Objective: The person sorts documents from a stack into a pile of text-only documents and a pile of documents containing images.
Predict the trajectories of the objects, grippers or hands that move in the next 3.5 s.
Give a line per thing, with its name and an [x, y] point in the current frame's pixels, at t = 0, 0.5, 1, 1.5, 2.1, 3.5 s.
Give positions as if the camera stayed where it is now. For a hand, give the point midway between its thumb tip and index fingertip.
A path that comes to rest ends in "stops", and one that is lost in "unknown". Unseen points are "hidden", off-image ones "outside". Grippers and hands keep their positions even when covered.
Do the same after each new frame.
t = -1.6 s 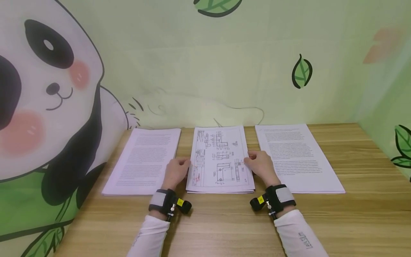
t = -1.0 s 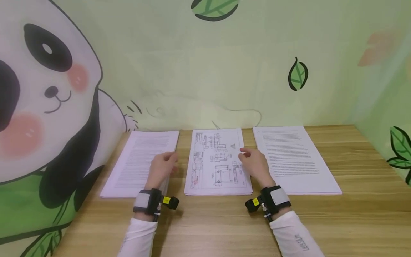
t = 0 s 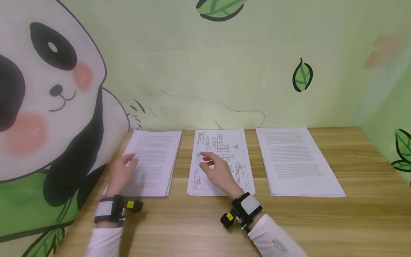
text-only document: [145, 162] [145, 162] [145, 162] [153, 161] [158, 160] [212, 141]
left hand: [139, 153] [132, 161] [133, 162] [137, 161] [142, 160] [187, 146]
right hand: [199, 156] [181, 165] [176, 167] [172, 168] [181, 166] [232, 147]

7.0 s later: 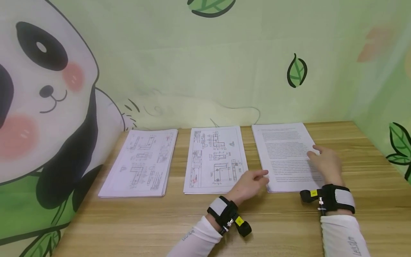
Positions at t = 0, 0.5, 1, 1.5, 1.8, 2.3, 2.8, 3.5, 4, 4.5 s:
technical drawing document: [140, 161] [140, 161] [140, 161] [140, 161] [140, 161] [140, 161] [140, 161] [143, 162] [150, 160] [154, 156]
left hand: [262, 172] [243, 154] [212, 146] [175, 147] [161, 154] [138, 161] [128, 166] [131, 169] [137, 168] [143, 166]
right hand: [300, 147] [275, 138] [253, 137] [224, 145] [212, 149] [193, 155] [178, 161] [173, 166] [171, 165] [180, 164]

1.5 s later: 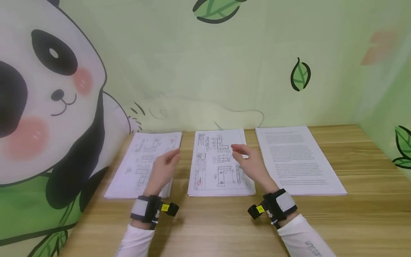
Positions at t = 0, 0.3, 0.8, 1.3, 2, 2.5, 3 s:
technical drawing document: [145, 163] [145, 163] [145, 163] [145, 163] [148, 164] [155, 162] [159, 158]
left hand: [180, 150] [166, 156] [143, 163] [134, 168] [137, 171] [142, 170] [148, 167]
right hand: [228, 147] [216, 151] [197, 157] [182, 163] [177, 168] [175, 167] [184, 166]

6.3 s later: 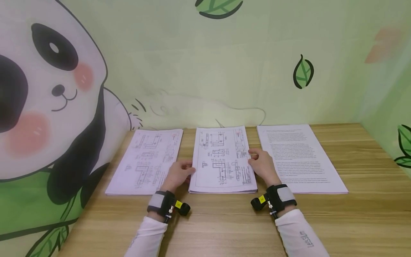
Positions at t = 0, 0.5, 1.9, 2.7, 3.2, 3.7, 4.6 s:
technical drawing document: [146, 161] [146, 161] [146, 161] [152, 160] [160, 158] [169, 150] [208, 138]
left hand: [194, 163] [187, 158] [138, 161] [136, 160] [140, 159] [143, 153] [180, 144]
right hand: [243, 153] [242, 151] [192, 162] [180, 164] [179, 166] [189, 160] [228, 141]

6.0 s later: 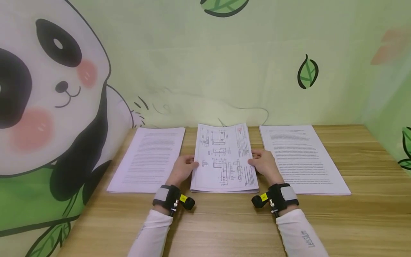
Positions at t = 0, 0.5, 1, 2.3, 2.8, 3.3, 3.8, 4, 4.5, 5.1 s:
text-only document: [148, 158] [148, 158] [148, 158] [148, 158] [148, 158] [148, 158] [151, 158] [156, 157] [163, 155] [178, 147]
left hand: [196, 157] [195, 157] [195, 156] [156, 150] [141, 155] [138, 158] [140, 157] [140, 157] [144, 155] [150, 150]
right hand: [244, 153] [245, 155] [246, 158] [203, 153] [185, 162] [178, 165] [179, 163] [180, 162] [180, 162] [195, 157]

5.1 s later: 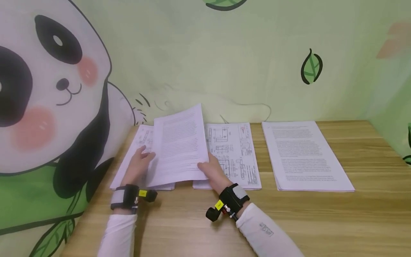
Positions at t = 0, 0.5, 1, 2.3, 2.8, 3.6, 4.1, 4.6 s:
text-only document: [179, 146] [190, 131] [219, 130] [285, 137] [299, 146] [302, 152] stops
left hand: [152, 147] [170, 141] [193, 138] [249, 149] [266, 161] [273, 168] [273, 168] [269, 165]
right hand: [196, 155] [212, 146] [237, 137] [302, 139] [314, 147] [321, 151] [313, 147] [307, 141]

